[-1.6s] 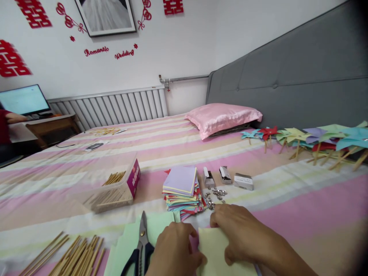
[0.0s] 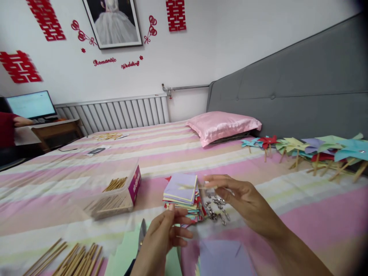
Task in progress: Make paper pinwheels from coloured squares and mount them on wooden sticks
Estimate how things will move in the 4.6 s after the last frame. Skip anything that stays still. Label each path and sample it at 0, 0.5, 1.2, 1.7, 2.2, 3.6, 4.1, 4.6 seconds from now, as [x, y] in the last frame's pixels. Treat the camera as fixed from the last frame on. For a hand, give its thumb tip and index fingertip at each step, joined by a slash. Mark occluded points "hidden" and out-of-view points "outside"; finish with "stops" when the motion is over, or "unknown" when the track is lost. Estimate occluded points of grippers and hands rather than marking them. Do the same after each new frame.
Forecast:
pale yellow paper square: [191, 192] [195, 220] [197, 224] [198, 228] [200, 229] [200, 222] [197, 220] [178, 210]
left hand: [177, 203]/[187, 211] [189, 214]/[193, 205] [191, 214]/[199, 211] [197, 214]/[204, 211] [202, 221]/[205, 211] [202, 213]/[201, 204] [197, 213]/[194, 202] [176, 206]/[174, 196]
right hand: [215, 189]/[205, 188] [213, 215]/[205, 226] [212, 232]/[214, 230] [207, 225]/[213, 227] [208, 220]/[214, 224] [204, 213]/[198, 178] [208, 197]/[207, 173] [207, 230]/[197, 225]

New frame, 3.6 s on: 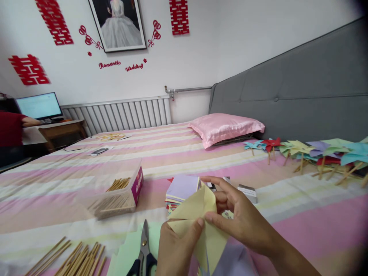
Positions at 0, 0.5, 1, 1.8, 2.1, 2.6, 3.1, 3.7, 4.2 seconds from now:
pale yellow paper square: [202, 224] [200, 222] [179, 212] [184, 214] [184, 213] [186, 212] [187, 212] [190, 212] [195, 213]
left hand: [205, 213]/[204, 205] [200, 213]/[197, 203] [179, 207]/[177, 196] [191, 209]/[180, 193] [190, 211]/[180, 194] [187, 207]/[188, 199] [189, 208]/[190, 206] [189, 207]/[192, 200] [194, 209]/[197, 203]
right hand: [207, 214]/[201, 179] [211, 198]/[210, 174] [210, 231]/[200, 226] [194, 223]/[197, 229] [193, 216]/[198, 223] [195, 211]/[200, 217] [195, 211]/[200, 218] [197, 207]/[206, 186] [202, 205]/[205, 181]

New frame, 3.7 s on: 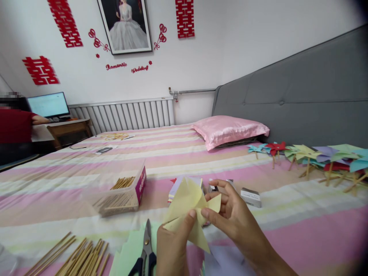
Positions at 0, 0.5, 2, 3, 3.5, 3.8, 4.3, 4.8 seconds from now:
pale yellow paper square: [194, 212] [200, 213] [198, 222] [189, 216] [182, 212] [184, 212] [186, 209] [189, 208]
left hand: [194, 206]/[196, 200] [199, 209]/[201, 204] [199, 214]/[201, 211] [190, 209]/[188, 204] [182, 205]/[180, 199] [187, 208]/[184, 200] [189, 209]/[184, 203] [193, 210]/[187, 201]
right hand: [202, 207]/[211, 187] [207, 206]/[210, 182] [210, 221]/[206, 186] [213, 199]/[213, 183] [206, 241]/[188, 229] [195, 239]/[188, 237] [191, 224]/[195, 226] [196, 210]/[197, 220]

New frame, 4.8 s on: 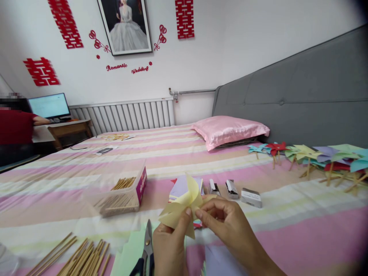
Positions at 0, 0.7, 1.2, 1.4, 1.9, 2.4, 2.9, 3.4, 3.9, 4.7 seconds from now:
pale yellow paper square: [189, 208] [190, 207] [193, 210] [195, 211] [199, 212] [208, 228] [209, 237] [204, 230] [205, 231] [207, 231]
left hand: [194, 210]/[187, 202] [194, 207]/[188, 200] [198, 211]/[190, 196] [201, 211]/[194, 197] [202, 211]/[200, 204] [204, 223]/[204, 221] [205, 233]/[212, 241] [204, 225]/[200, 232] [206, 228]/[205, 233] [209, 229]/[209, 238]
right hand: [196, 210]/[198, 220] [196, 210]/[200, 220] [201, 206]/[208, 185] [201, 205]/[209, 184] [202, 208]/[207, 185] [212, 224]/[206, 192] [215, 237]/[200, 198] [214, 221]/[205, 191] [214, 227]/[214, 231] [216, 223]/[216, 229]

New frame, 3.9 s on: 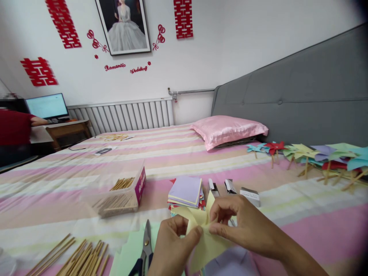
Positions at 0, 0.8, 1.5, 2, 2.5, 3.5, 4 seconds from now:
pale yellow paper square: [204, 231] [205, 230] [203, 227] [185, 215] [188, 213] [188, 206] [189, 205]
left hand: [204, 227]/[203, 233] [207, 229]/[208, 237] [203, 225]/[201, 233] [184, 209]/[185, 209] [193, 212]/[189, 215] [190, 207]/[192, 217] [193, 208]/[192, 202]
right hand: [212, 226]/[213, 231] [214, 223]/[214, 228] [211, 222]/[207, 217] [211, 239]/[194, 233] [194, 236]/[195, 237] [196, 209]/[198, 220] [198, 209]/[201, 220]

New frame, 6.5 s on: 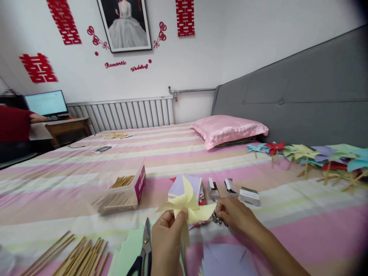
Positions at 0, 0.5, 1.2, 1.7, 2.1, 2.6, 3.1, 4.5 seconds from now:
pale yellow paper square: [187, 209] [187, 208] [188, 207] [191, 209] [194, 210] [194, 211] [195, 210] [200, 209]
silver thumbtack: hidden hidden [214, 201] [196, 218] [198, 216] [199, 217] [199, 215] hidden
left hand: [188, 208]/[187, 207] [187, 207]/[187, 205] [189, 208]/[189, 208] [197, 211]/[196, 215] [199, 212]/[198, 219] [198, 211]/[197, 223] [200, 213]/[201, 221] [203, 214]/[204, 221]
right hand: [226, 215]/[220, 218] [220, 207]/[213, 209] [214, 199]/[214, 201] [201, 216]/[196, 222] [202, 213]/[196, 215] [202, 211]/[200, 219] [203, 212]/[203, 219] [202, 214]/[191, 203]

